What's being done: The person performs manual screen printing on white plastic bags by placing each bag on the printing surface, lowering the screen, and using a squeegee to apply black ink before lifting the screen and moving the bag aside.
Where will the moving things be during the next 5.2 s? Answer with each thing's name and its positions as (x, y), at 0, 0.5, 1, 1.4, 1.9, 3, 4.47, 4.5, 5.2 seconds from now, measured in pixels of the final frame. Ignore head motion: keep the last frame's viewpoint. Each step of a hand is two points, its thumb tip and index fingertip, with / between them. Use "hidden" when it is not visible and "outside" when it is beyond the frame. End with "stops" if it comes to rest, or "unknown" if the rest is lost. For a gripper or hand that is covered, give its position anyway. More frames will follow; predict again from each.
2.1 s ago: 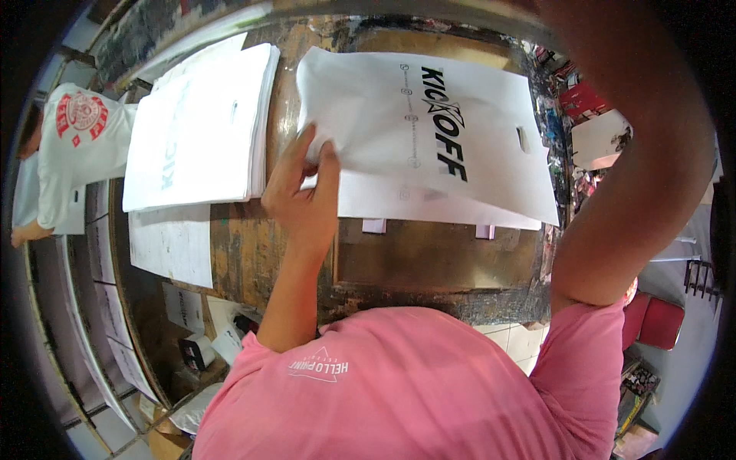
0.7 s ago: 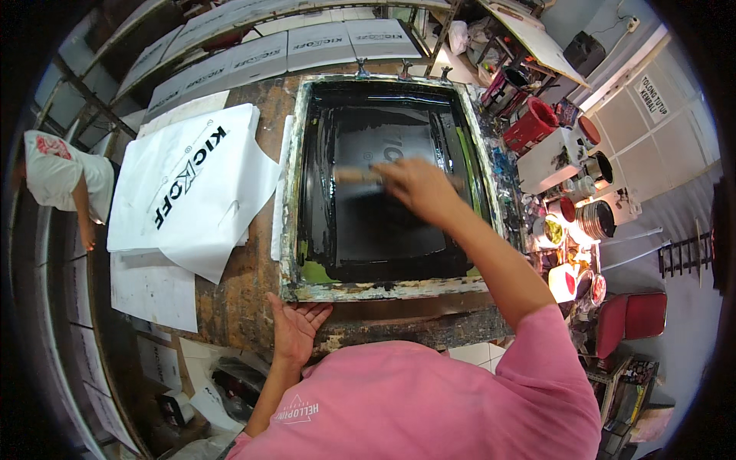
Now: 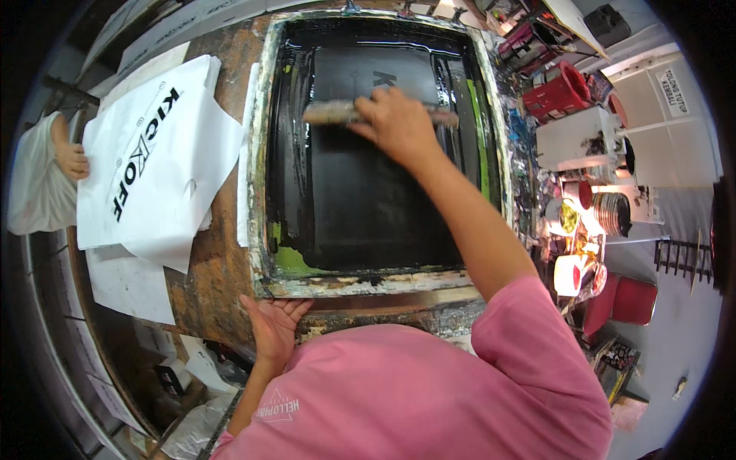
ink-stained screen printing frame: (377, 149) (390, 161) (407, 208) (262, 43) outside (362, 151) (402, 165) (407, 170) outside
wooden squeegee: (381, 114) (391, 256) (438, 230) hidden hidden (394, 255) (415, 266) (419, 274) (423, 220)
white KICKOFF plastic bag: hidden hidden (338, 315) (380, 158) (375, 147) (139, 258) stops
white KICKOFF plastic bag: hidden hidden hidden hidden (321, 240) hidden hidden hidden (376, 148)
left hand: (238, 294)/(284, 279) (232, 284)/(283, 267) (204, 365)/(233, 261) (340, 262)/(283, 214) (245, 193)/(218, 162) (228, 290)/(287, 254) (217, 305)/(270, 282) (208, 314)/(262, 283) (328, 262)/(274, 218)
right hand: (356, 127)/(366, 110) (369, 274)/(378, 251) (376, 246)/(435, 216) unknown

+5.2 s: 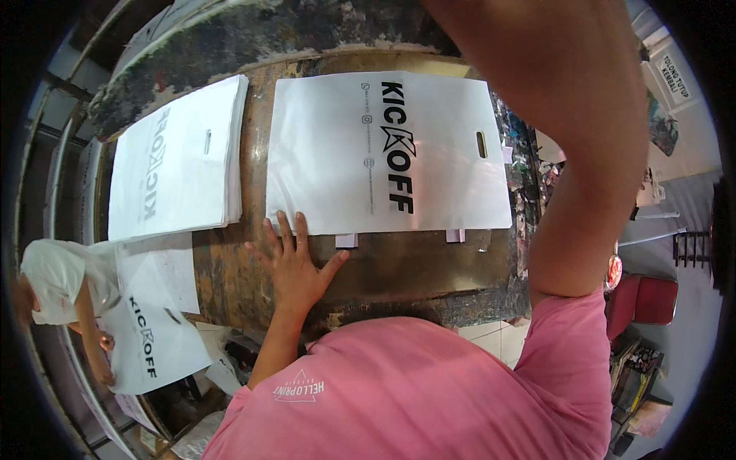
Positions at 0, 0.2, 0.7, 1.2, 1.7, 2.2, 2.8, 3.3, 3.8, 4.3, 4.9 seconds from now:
ink-stained screen printing frame: (299, 29) (299, 19) (300, 7) (321, 17) (384, 147) (383, 147) (388, 151) (390, 156) (307, 81) (262, 9) (290, 12)
wooden squeegee: (398, 167) (383, 122) outside outside (414, 208) (386, 56) (402, 197) (411, 244) (367, 7) outside outside
white KICKOFF plastic bag: (385, 153) (384, 153) (325, 157) (187, 194) (188, 187) (188, 187) (188, 187) (188, 187) (188, 187) (188, 187) hidden
white KICKOFF plastic bag: hidden hidden (370, 183) (370, 183) (370, 183) (370, 183) (370, 183) (370, 183) (370, 183) (375, 150) (276, 188)
left hand: (345, 254)/(296, 215) (342, 240)/(294, 203) (208, 209)/(187, 192) (120, 228)/(103, 220) (252, 279)/(295, 254) (278, 277)/(313, 262) (272, 276)/(310, 259) (252, 281)/(303, 255) (350, 248)/(300, 202) (337, 197)/(302, 167) (157, 216)/(145, 193)
right hand: outside outside outside outside (410, 214)/(395, 185) (372, 62)/(367, 51) (387, 214)/(388, 193) (388, 259)/(402, 239) (352, 10)/(429, 22) unknown

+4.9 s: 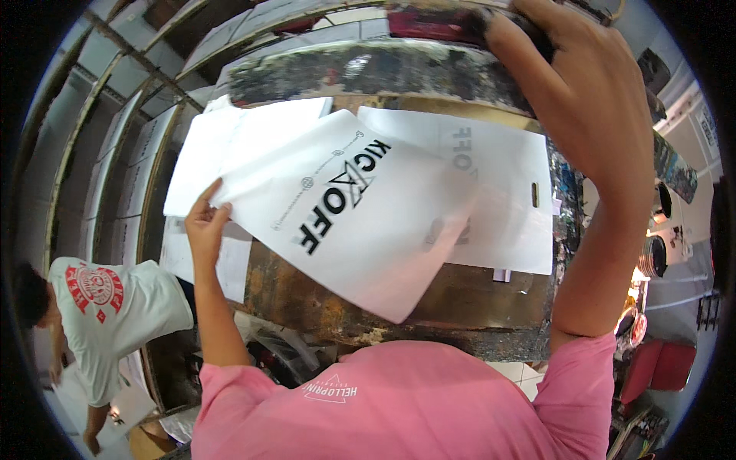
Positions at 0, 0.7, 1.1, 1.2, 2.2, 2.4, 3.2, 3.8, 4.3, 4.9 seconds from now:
ink-stained screen printing frame: (414, 69) (429, 177) (448, 182) (446, 183) (449, 187) (456, 192) (407, 76) (395, 58) (397, 85) (443, 182)
wooden squeegee: (489, 29) (476, 203) (452, 284) (449, 275) (460, 251) (464, 276) hidden hidden (482, 39) (464, 246)
white KICKOFF plastic bag: (345, 207) (249, 196) (249, 196) (249, 196) (249, 196) (249, 196) (249, 196) (249, 196) (249, 196) hidden
white KICKOFF plastic bag: (477, 184) (477, 184) hidden hidden hidden hidden (443, 189) (403, 183) (246, 200) (237, 220)
left hand: (226, 208)/(217, 184) (292, 294)/(339, 222) (327, 278)/(369, 276) (327, 286)/(365, 280) (316, 294)/(363, 283) (299, 299)/(356, 276) (402, 272)/(363, 230) (290, 207)/(274, 183) (179, 251)/(166, 238) (293, 280)/(360, 259)
right hand: (506, 36)/(532, 35) (467, 213)/(497, 144) (432, 298)/(438, 275) (433, 291)/(435, 264) (436, 257)/(448, 243) (439, 285)/(452, 265) (471, 16)/(519, 58) outside/(511, 36) (487, 45)/(506, 22) (468, 252)/(463, 226)

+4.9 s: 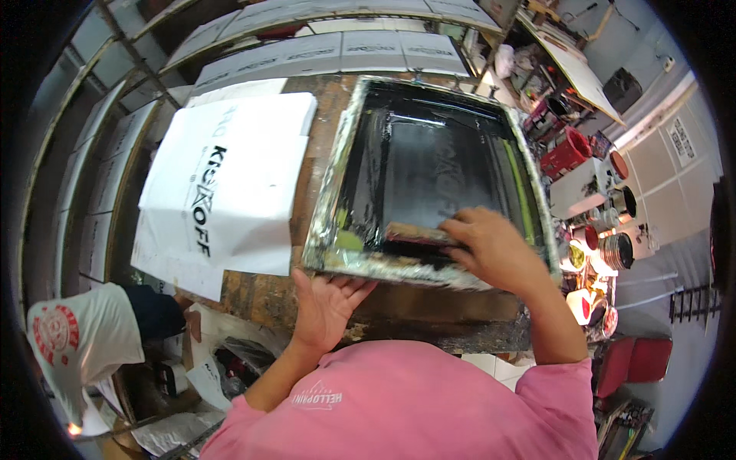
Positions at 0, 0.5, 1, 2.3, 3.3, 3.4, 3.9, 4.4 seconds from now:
ink-stained screen printing frame: (435, 178) (428, 188) (430, 190) (405, 88) (420, 84) (434, 91) (431, 188) (430, 187)
wooden squeegee: (451, 239) (437, 114) (437, 220) (489, 57) (492, 63) (501, 70) (437, 276) (435, 157)
white KICKOFF plastic bag: hidden hidden hidden (423, 193) (225, 215) stops
left hand: (285, 264)/(348, 249) (312, 278)/(350, 280) (310, 279)/(350, 278) (397, 248)/(358, 208) (149, 227)/(131, 220) (169, 209)/(148, 200) (302, 270)/(346, 273) (302, 284)/(341, 285)
right hand: (454, 245)/(450, 220) (426, 116)/(425, 106) (422, 230)/(426, 212) (504, 72)/(514, 54) (503, 71)/(514, 46) (503, 81)/(521, 43) (420, 291)/(427, 268) (420, 165)/(426, 153)

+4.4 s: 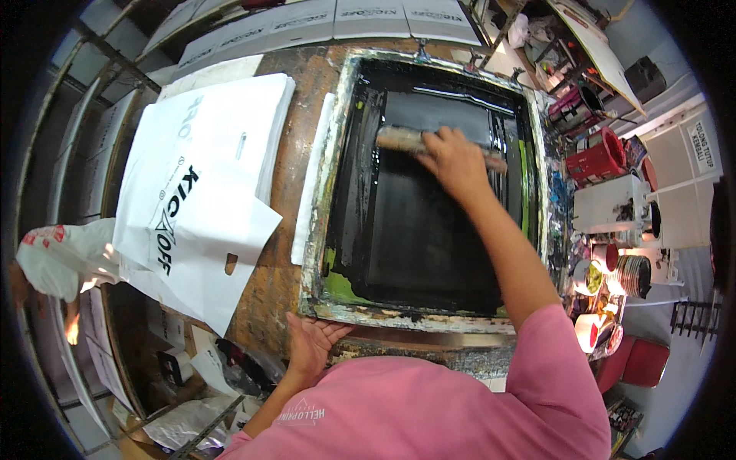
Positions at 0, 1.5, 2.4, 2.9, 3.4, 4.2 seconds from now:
ink-stained screen printing frame: (435, 190) (405, 40) (406, 67) (412, 207) (423, 197) (436, 211)
wooden squeegee: (442, 149) (591, 11) (476, 173) (454, 200) (447, 108) (441, 292)
white KICKOFF plastic bag: hidden (429, 198) (179, 201) (180, 172) stops
left hand: (284, 309)/(330, 300) (388, 249)/(353, 205) (142, 189)/(119, 171) (309, 298)/(345, 287) (303, 303)/(337, 296) (295, 293)/(333, 282)
right hand: (422, 159)/(430, 144) (633, 44)/(612, 32) (607, 89)/(611, 37) (468, 213)/(460, 188) (437, 116)/(444, 100) (420, 300)/(436, 284)

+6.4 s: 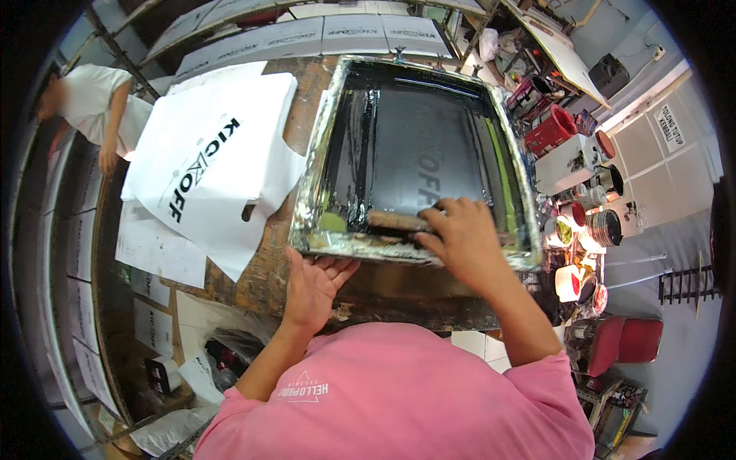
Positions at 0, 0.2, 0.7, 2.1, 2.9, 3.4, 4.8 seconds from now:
ink-stained screen printing frame: (420, 159) (410, 164) (401, 165) (395, 51) (375, 55) (401, 150) (413, 171)
wooden squeegee: (437, 228) (416, 252) (416, 120) (447, 24) (462, 25) (440, 201) (424, 235)
white KICKOFF plastic bag: hidden hidden hidden (408, 162) (253, 183) (203, 164) (203, 164)
left hand: (276, 244)/(328, 232) (292, 254)/(330, 255) (292, 268)/(328, 263) (368, 230)/(333, 190) (164, 191)/(152, 170) (267, 250)/(316, 226) (289, 251)/(324, 250)
right hand: (418, 240)/(427, 216) (401, 264)/(404, 244) (401, 128)/(406, 115) (479, 31)/(492, 37) (472, 34)/(487, 22) (442, 216)/(437, 182) (404, 245)/(415, 230)

